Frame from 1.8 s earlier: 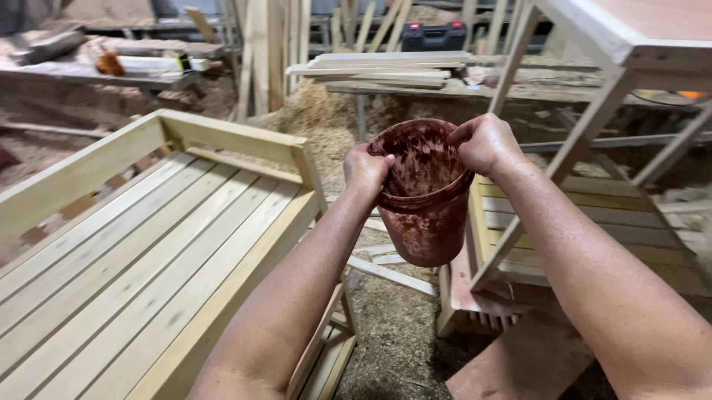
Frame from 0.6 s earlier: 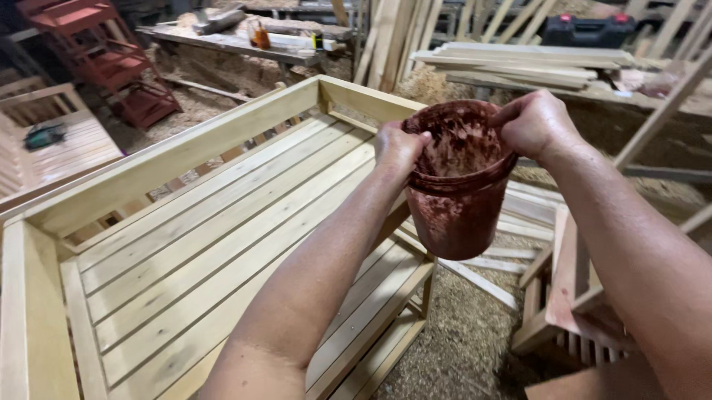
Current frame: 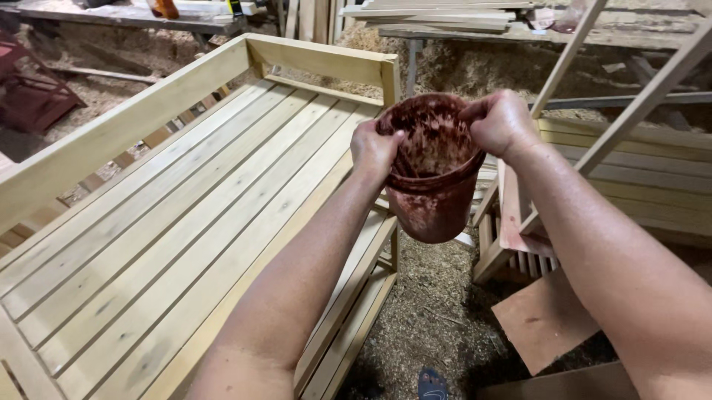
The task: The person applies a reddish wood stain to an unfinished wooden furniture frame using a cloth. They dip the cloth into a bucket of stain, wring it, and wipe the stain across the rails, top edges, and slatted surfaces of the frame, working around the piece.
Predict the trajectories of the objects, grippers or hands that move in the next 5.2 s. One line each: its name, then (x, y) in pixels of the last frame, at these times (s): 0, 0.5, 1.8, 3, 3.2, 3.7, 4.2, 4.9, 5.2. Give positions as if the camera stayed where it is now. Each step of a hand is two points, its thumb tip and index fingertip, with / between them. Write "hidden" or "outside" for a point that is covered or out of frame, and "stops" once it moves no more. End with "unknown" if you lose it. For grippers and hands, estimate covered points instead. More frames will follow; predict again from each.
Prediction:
red-stained plastic bucket: (432, 168) (407, 213) (353, 234) (350, 241) (349, 244) (379, 236) (431, 286) (431, 300) (422, 318)
dark red staining cloth: hidden hidden hidden hidden hidden (396, 224) (446, 277) (451, 304) (443, 312)
left hand: (403, 132)/(397, 127) (382, 191)/(366, 178) (348, 235)/(328, 235) (326, 241)/(324, 241) (329, 253)/(332, 253) (373, 263)/(378, 267) (415, 317)/(417, 300) (421, 337)/(416, 326) (412, 341)/(392, 330)
right hand: (472, 129)/(458, 118) (441, 194)/(430, 182) (369, 229)/(365, 211) (342, 216)/(350, 207) (349, 224)/(358, 203) (393, 240)/(405, 217) (440, 285)/(455, 271) (443, 306)/(451, 300) (438, 312)/(445, 309)

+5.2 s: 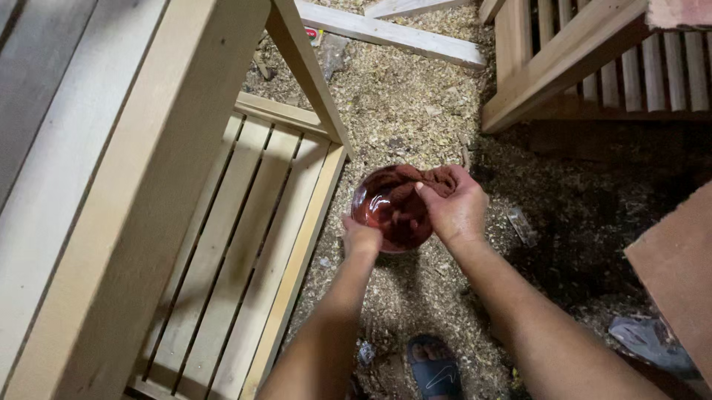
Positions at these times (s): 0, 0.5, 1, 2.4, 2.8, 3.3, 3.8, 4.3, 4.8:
dark red staining cloth: (429, 183) (403, 197) (414, 212) (414, 203) (413, 208) (407, 207) (416, 213) (418, 217) (453, 171)
left hand: (381, 226)/(349, 214) (374, 185)/(387, 184) (397, 199)/(390, 204) (408, 177)/(376, 173) (403, 181)/(391, 176) (382, 188)/(391, 191) (393, 191)/(408, 194) (415, 186)/(404, 181) (428, 181)/(435, 145)
right hand: (420, 187)/(432, 178) (424, 180)/(429, 172) (423, 175)/(403, 185) (424, 176)/(427, 175) (416, 173)/(411, 184) (408, 183)/(418, 187) (409, 185)/(418, 183) (427, 184)/(412, 191) (469, 181)/(497, 140)

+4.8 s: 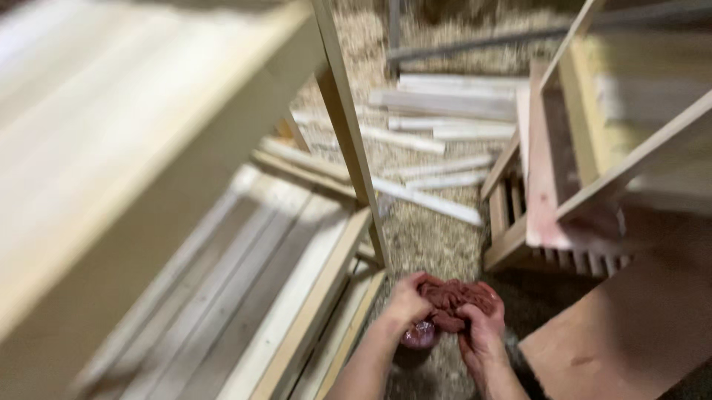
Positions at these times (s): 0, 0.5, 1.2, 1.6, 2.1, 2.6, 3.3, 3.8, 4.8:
dark red staining cloth: (453, 301) (449, 171) (35, 7) outside outside outside outside outside outside
left hand: (437, 305)/(443, 283) (421, 208)/(411, 146) outside outside outside outside outside unknown
right hand: (462, 309)/(481, 285) (485, 123)/(478, 109) outside outside outside outside outside outside outside

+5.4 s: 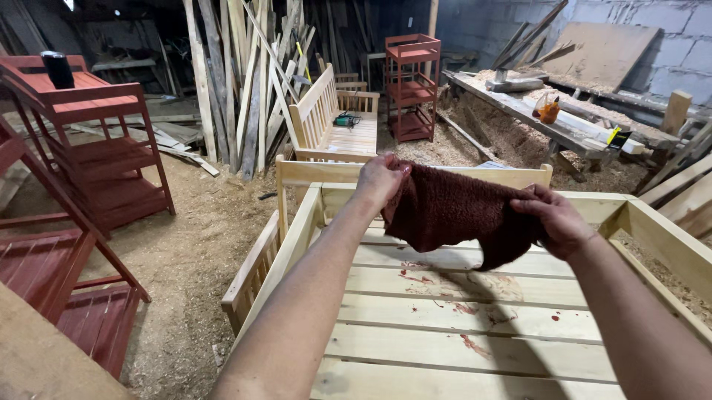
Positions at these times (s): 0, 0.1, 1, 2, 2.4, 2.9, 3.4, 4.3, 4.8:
dark red staining cloth: (462, 213) (460, 225) (434, 245) (455, 208) (367, 206) (356, 204) (404, 198) (375, 213) (366, 220)
left hand: (409, 170)/(402, 166) (409, 166)/(394, 154) (427, 189)/(410, 190) (346, 224)/(343, 208) (321, 210)/(314, 178) (345, 214)/(340, 182) (418, 227)/(373, 202) (389, 217)/(372, 214) (375, 214)/(380, 212)
right hand: (515, 204)/(515, 200) (505, 213)/(501, 210) (464, 194)/(459, 197) (429, 209)/(440, 186) (338, 205)/(331, 190) (355, 202)/(351, 189) (417, 184)/(409, 167) (351, 204)/(351, 178) (347, 201)/(335, 191)

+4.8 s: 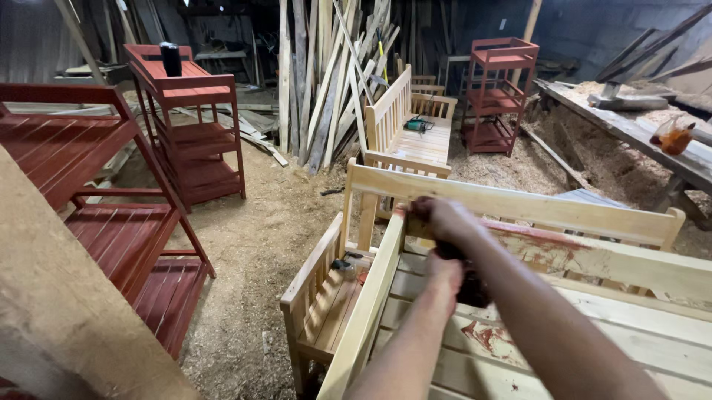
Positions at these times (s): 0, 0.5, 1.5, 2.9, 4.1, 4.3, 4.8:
dark red staining cloth: (449, 251) (419, 238) (602, 295) (416, 242) (425, 247) (436, 255) (443, 261)
left hand: (464, 248)/(469, 245) (445, 240)/(451, 240) (633, 323)/(599, 309) (439, 252)/(440, 252) (451, 251)/(450, 249) (465, 258)/(450, 246) (466, 253)/(465, 245)
right hand: (429, 226)/(417, 212) (399, 220)/(396, 215) (596, 251)/(580, 236) (391, 216)/(387, 206) (406, 212)/(401, 211) (405, 224)/(407, 216) (409, 218)/(406, 211)

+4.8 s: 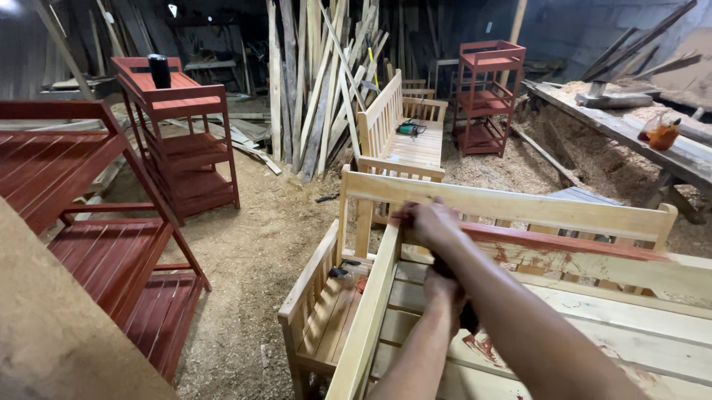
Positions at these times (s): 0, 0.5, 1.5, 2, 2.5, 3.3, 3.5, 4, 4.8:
dark red staining cloth: (441, 266) (484, 280) outside (603, 306) (696, 321) outside outside outside outside
left hand: (462, 256)/(462, 248) (506, 286)/(493, 274) outside (609, 299)/(630, 305) outside/(689, 328) outside outside outside outside
right hand: (404, 223)/(401, 217) (475, 229)/(462, 225) outside (595, 255)/(589, 248) (693, 267)/(685, 261) outside outside outside/(710, 269) outside

